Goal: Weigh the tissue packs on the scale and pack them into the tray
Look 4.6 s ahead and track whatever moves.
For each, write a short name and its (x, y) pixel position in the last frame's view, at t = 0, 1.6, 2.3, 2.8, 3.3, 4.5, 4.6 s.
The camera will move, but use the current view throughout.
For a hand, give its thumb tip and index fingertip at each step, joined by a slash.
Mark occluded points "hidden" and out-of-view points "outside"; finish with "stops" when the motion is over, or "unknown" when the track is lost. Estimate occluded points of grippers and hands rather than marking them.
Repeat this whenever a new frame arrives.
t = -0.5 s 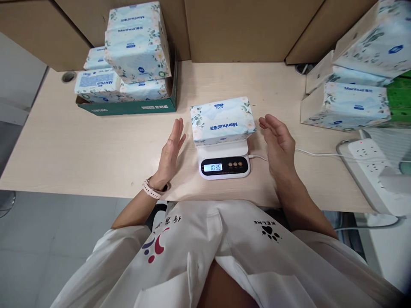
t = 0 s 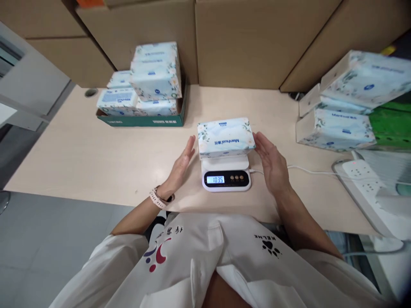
floral Manhua tissue pack: (366, 79) (366, 79) (366, 79) (316, 80) (229, 143) stops
left hand: (185, 156)/(194, 134) outside unknown
right hand: (271, 146)/(255, 133) outside outside/(405, 52) (409, 75)/(362, 64) (256, 158)/(254, 134) (319, 136)/(276, 135) (319, 136)/(275, 135)

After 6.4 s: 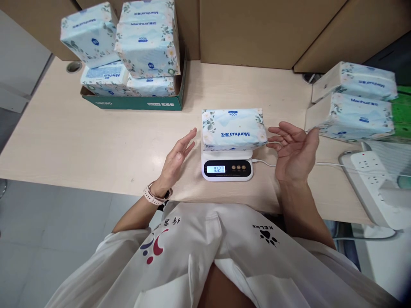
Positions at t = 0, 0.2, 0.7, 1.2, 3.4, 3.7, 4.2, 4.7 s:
floral Manhua tissue pack: (234, 129) (234, 129) (234, 129) (225, 129) (138, 9) stops
floral Manhua tissue pack: (351, 117) (351, 117) (351, 117) (351, 117) (255, 112) (229, 131) stops
left hand: (177, 156)/(195, 132) (178, 157)/(194, 132) (185, 156)/(196, 132) (200, 150)/(196, 116) (235, 107)/(259, 95) (203, 133)/(220, 125) (166, 125)/(191, 109) (173, 129)/(194, 113)
right hand: (332, 122)/(280, 126) (323, 121)/(278, 127) (314, 121)/(272, 127) (260, 135)/(251, 125) (290, 126)/(278, 100) (263, 135)/(252, 114) (315, 123)/(286, 102) (312, 128)/(277, 104)

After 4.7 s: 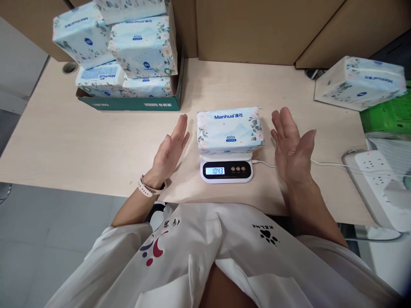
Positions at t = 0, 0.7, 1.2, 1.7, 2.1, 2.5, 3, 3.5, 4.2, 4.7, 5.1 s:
floral Manhua tissue pack: (229, 130) (229, 130) (229, 130) (229, 130) (229, 130) (222, 131) outside (122, 11) stops
floral Manhua tissue pack: (360, 84) (360, 84) (360, 84) (360, 84) (360, 84) (360, 84) (360, 84) (360, 84) (320, 82) (274, 80) (229, 131)
left hand: (168, 132)/(191, 115) (166, 131)/(192, 116) (169, 132)/(195, 117) (171, 131)/(195, 118) (174, 131)/(193, 118) (197, 148)/(198, 116) unknown
right hand: (314, 129)/(278, 103) (313, 129)/(273, 107) (308, 129)/(271, 108) (305, 129)/(269, 110) (303, 129)/(266, 115) (247, 149)/(246, 121) (176, 39)/outside (231, 8)/outside unknown

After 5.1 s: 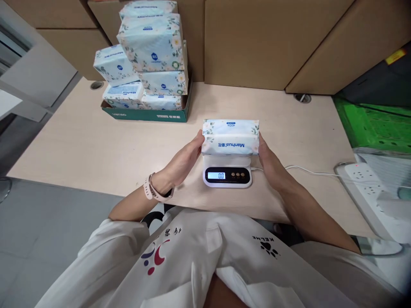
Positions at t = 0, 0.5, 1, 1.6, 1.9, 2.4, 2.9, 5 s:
floral Manhua tissue pack: (152, 43) (152, 43) (152, 43) (152, 43) (152, 43) (152, 43) (152, 43) (228, 127)
floral Manhua tissue pack: (231, 137) (150, 133) stops
left hand: (206, 132)/(220, 125) (180, 131)/(187, 120) (184, 134)/(199, 124) unknown

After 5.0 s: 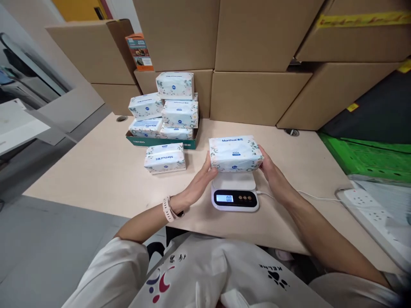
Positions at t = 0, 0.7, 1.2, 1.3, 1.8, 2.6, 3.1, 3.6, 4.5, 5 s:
floral Manhua tissue pack: (235, 154) (239, 158) (239, 158) (239, 158) (239, 158) (239, 158) (239, 158) (239, 158) (319, 147) (328, 142)
left hand: (217, 165)/(219, 145) (200, 162)/(204, 151) (202, 162)/(205, 151) (201, 162)/(205, 152) (201, 161)/(206, 153) (200, 162)/(207, 154) (199, 162)/(207, 153) (198, 162)/(205, 152) (300, 133)/(295, 135) (125, 143)/(123, 135)
right hand: (265, 158)/(257, 143) (295, 162)/(269, 151) (296, 161)/(268, 152) (296, 162)/(267, 152) (296, 161)/(268, 152) (296, 161)/(270, 152) (297, 161)/(271, 151) (291, 162)/(266, 152) (289, 161)/(298, 147) (269, 133)/(267, 130)

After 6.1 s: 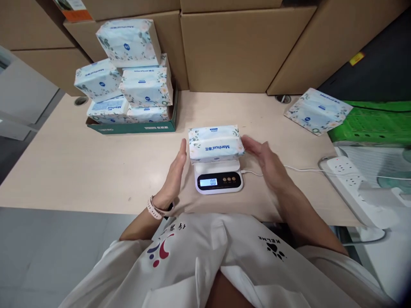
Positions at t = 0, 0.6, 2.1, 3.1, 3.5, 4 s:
floral Manhua tissue pack: (215, 144) (217, 143) (217, 143) (217, 143) (217, 143) (258, 110)
left hand: (182, 152)/(186, 135) (166, 149)/(178, 134) unknown
right hand: (265, 139)/(240, 134) (290, 135)/(254, 131) (289, 137)/(250, 137) (287, 138)/(248, 138) (277, 140)/(245, 137) (280, 106)/(272, 101)

